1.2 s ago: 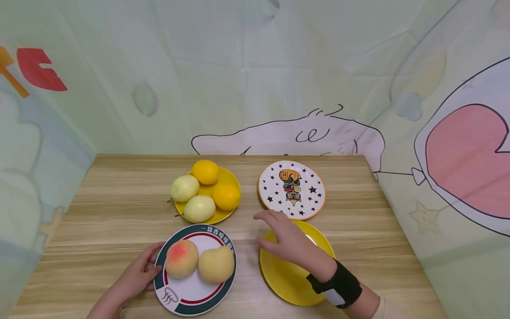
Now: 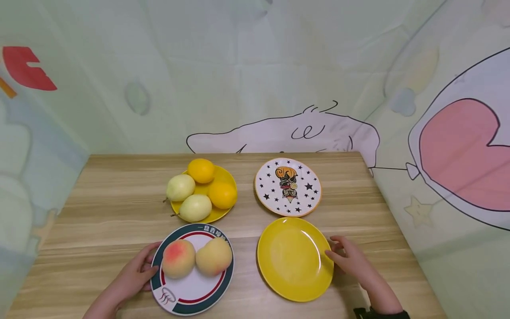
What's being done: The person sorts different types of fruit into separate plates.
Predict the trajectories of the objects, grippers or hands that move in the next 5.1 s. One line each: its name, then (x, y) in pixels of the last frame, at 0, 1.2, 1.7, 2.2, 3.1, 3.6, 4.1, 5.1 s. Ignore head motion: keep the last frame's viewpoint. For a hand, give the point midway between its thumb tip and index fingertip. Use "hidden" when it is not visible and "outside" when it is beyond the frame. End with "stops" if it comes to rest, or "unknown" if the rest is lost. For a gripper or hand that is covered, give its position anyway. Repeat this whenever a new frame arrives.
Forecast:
left hand: (166, 255) (160, 242) (169, 211) (187, 193) (198, 174) (199, 180) (199, 183) (193, 181)

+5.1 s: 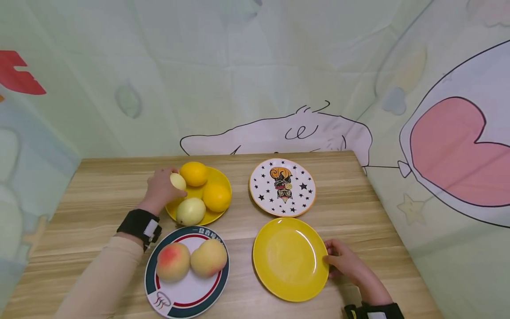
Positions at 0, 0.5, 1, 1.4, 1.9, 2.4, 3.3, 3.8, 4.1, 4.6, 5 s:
pale green pear: (173, 184) (181, 178) (198, 175) (215, 179) (239, 189) (263, 205) (288, 243) stops
left hand: (188, 184) (196, 176) (215, 174) (231, 179) (255, 191) (278, 207) (303, 247) (302, 255) (301, 254) (303, 247) (306, 239)

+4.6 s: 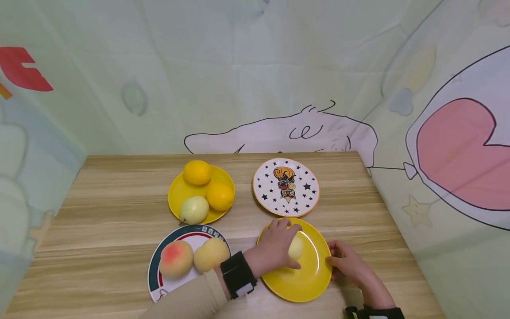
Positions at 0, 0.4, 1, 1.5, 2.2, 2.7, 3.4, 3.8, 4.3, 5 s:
left hand: (306, 248) (309, 239) (299, 227) (290, 206) (263, 187) (236, 181) (217, 193) (213, 197) (215, 200) (213, 209)

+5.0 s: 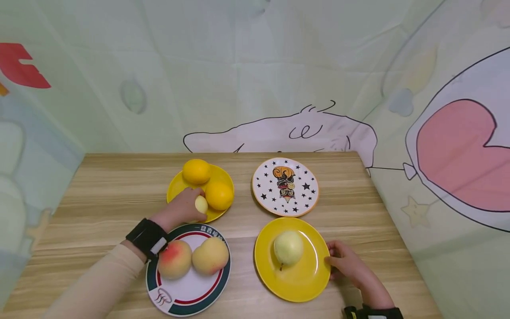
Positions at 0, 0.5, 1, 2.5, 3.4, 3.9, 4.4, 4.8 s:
pale green pear: (194, 206) (193, 206) (191, 204) (220, 196) (253, 208) (271, 226) (292, 256) (303, 273)
left hand: (212, 208) (211, 208) (210, 208) (239, 199) (270, 211) (288, 231) (309, 263) (318, 281)

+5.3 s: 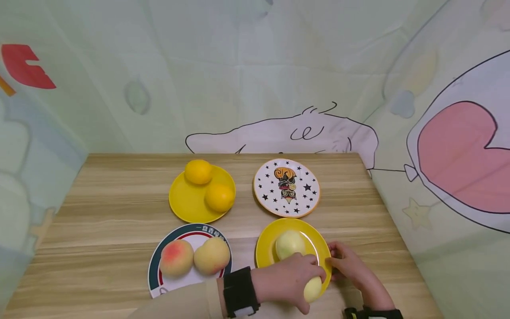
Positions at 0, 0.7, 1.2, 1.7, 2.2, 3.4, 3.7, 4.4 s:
pale green pear: (307, 286) (297, 276) (296, 274) (296, 274) (296, 273) (291, 269) stops
left hand: (322, 295) (313, 284) (313, 282) (312, 281) (320, 276) (283, 218) (266, 210) (237, 189)

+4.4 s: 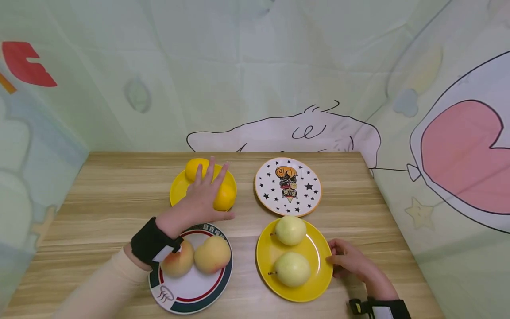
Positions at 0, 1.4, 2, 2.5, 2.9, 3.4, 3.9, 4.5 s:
left hand: (237, 189) (232, 187) (242, 192) (244, 197) (245, 197) (242, 197) (242, 195) (241, 192)
right hand: (330, 253) (324, 184) (322, 187) stops

